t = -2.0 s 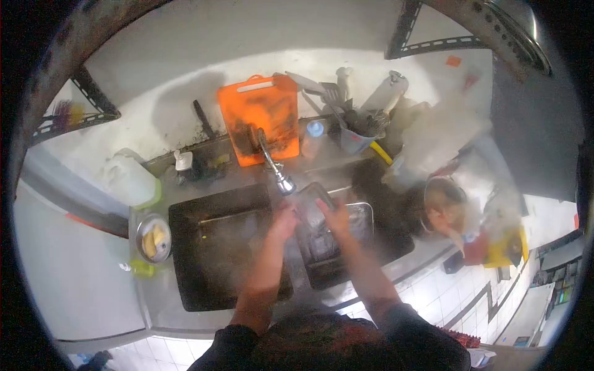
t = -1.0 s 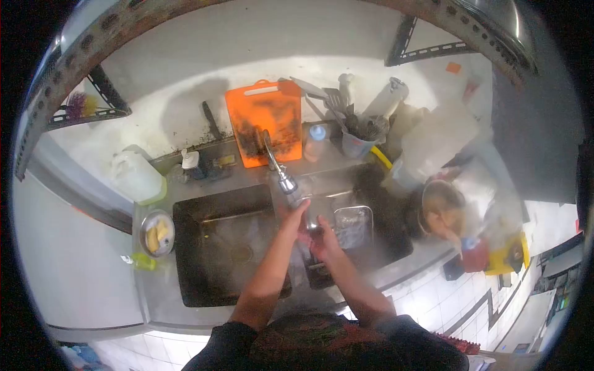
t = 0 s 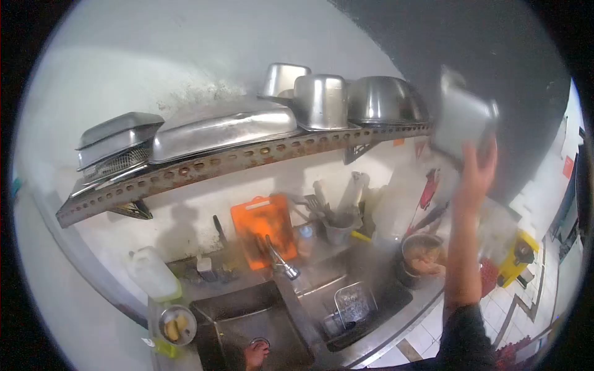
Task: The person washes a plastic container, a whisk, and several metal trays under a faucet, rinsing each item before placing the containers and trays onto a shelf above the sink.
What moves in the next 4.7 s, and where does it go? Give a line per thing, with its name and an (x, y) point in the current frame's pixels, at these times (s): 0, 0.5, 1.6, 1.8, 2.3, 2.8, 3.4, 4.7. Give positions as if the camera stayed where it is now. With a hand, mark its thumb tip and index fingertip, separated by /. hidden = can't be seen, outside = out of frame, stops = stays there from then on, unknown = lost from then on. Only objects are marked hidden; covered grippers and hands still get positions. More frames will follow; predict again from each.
deep stainless steel container: (463, 121) (329, 70) hidden hidden hidden hidden hidden hidden
metal wire whisk: hidden hidden hidden hidden (355, 313) (326, 298) (316, 303) (311, 293)
left hand: (262, 346)/(266, 344) (270, 351)/(271, 349) (281, 359)/(280, 358) (285, 357)/(286, 355) (319, 332)/(318, 326) (309, 299)/(311, 295) (295, 289)/(295, 288) (298, 289)/(301, 290)
right hand: (469, 143)/(486, 133) (316, 53)/(338, 51) (347, 320)/(349, 318) (346, 315)/(350, 317) (341, 316)/(347, 317) (322, 312)/(322, 310) (324, 319)/(324, 319) (305, 302)/(304, 301)

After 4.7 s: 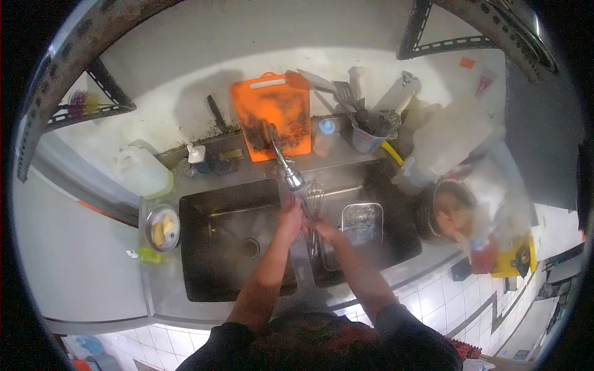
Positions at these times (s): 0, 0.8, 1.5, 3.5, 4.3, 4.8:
metal wire whisk: (314, 210) (400, 90) (370, 94) hidden hidden hidden
rectangular wire mesh tray: (362, 225) (362, 225) (362, 225) (321, 202) (233, 228) (260, 228)
chrome flexible faucet spout: (292, 178) (292, 178) (292, 178) (292, 178) (237, 174) (243, 177)
left hand: (299, 202)/(303, 201) (314, 237)/(322, 229) (307, 234)/(317, 227) (297, 248)/(295, 235) (203, 260)/(197, 245) (221, 235)/(216, 226)
right hand: (303, 222)/(303, 219) (384, 95)/(394, 94) (367, 105)/(374, 99) (348, 206)/(347, 203) (230, 179)/(235, 170) (231, 189)/(237, 181)

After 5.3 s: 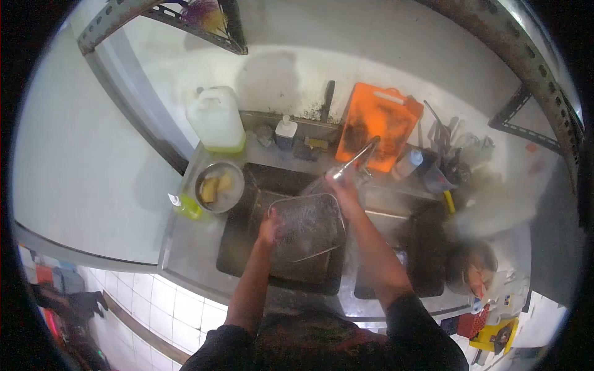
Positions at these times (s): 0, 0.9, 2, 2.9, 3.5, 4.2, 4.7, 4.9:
rectangular wire mesh tray: (307, 227) (294, 223) (313, 232) (314, 215) (296, 204) (134, 328) hidden hidden
chrome flexible faucet spout: (338, 173) (343, 176) (345, 180) (335, 167) (346, 176) (360, 176) (355, 188) (355, 187)
left hand: (272, 208)/(274, 209) (255, 212)/(257, 209) (310, 218)/(303, 201) (283, 200)/(280, 193) (259, 214)/(256, 196) (134, 307)/(107, 286) unknown
right hand: (329, 177)/(338, 169) (331, 181)/(342, 173) (327, 210)/(325, 197) (332, 171)/(338, 167) (337, 181)/(346, 172) (346, 188)/(354, 176) (351, 192)/(362, 177) (348, 190)/(355, 177)

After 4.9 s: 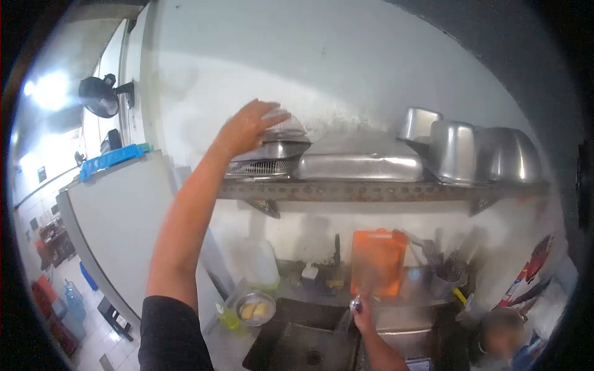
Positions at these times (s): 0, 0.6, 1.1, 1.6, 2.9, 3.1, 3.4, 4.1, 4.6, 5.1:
shallow rectangular metal tray: (418, 365) (418, 365) (418, 365) (417, 364) (399, 352) (395, 347) (404, 347) (412, 340) (405, 332) (400, 328)
chrome flexible faucet spout: (356, 303) (356, 302) (395, 297) (384, 304) (398, 301) (400, 300) (402, 300) (385, 303) stops
left hand: (258, 128)/(288, 113) (268, 133)/(285, 112) (297, 320)/(308, 314) (359, 342)/(368, 329) (400, 305)/(396, 300) (404, 304)/(398, 300) (404, 304)/(399, 299) (385, 349)/(383, 342) (381, 349)/(383, 341) (372, 347)/(375, 333)
right hand: (351, 306)/(357, 298) (352, 309)/(360, 297) (391, 305)/(393, 292) (396, 360)/(402, 359) outside (397, 367)/(394, 370) (407, 365)/(407, 367) (412, 365)/(414, 359) (386, 345)/(401, 344) (386, 356)/(389, 353)

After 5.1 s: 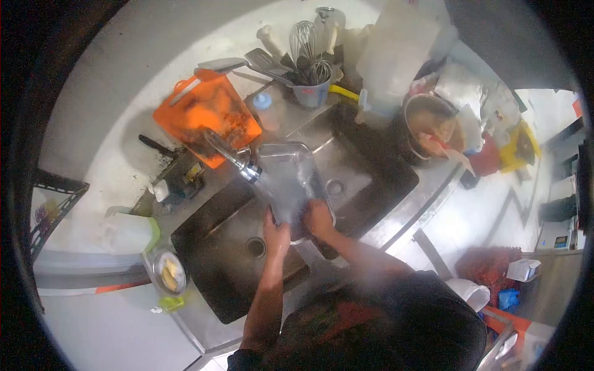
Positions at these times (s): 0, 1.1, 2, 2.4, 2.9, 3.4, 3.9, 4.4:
shallow rectangular metal tray: (292, 188) (303, 185) (339, 184) (321, 196) (319, 214) (302, 213) (311, 193) (337, 184)
left hand: (283, 224)/(272, 204) (282, 210)/(278, 211) (254, 183)/(265, 181) (257, 191)/(267, 190) (262, 202)/(274, 201) (258, 202)/(271, 200) (273, 200)/(276, 195) (308, 220)/(303, 217)
right hand: (308, 216)/(308, 209) (330, 204)/(337, 196) (369, 165)/(358, 178) (352, 178)/(347, 187) (268, 195)/(270, 192) (304, 168)/(309, 170) (324, 194)/(318, 202) (332, 187)/(326, 188)

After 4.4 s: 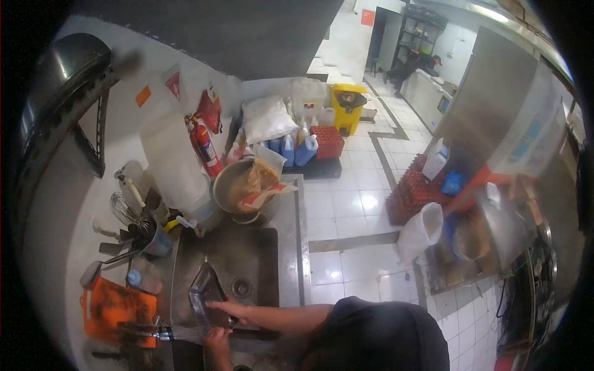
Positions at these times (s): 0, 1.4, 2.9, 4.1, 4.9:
shallow rectangular metal tray: (210, 299) outside outside hidden hidden
chrome flexible faucet spout: (162, 332) (153, 337) (159, 360) stops
left hand: (228, 332)/(224, 333) outside unknown
right hand: (213, 301)/(216, 304) (154, 346)/(152, 336) (234, 345)/(225, 335) (164, 336)/(152, 325) (193, 310)/(190, 304)

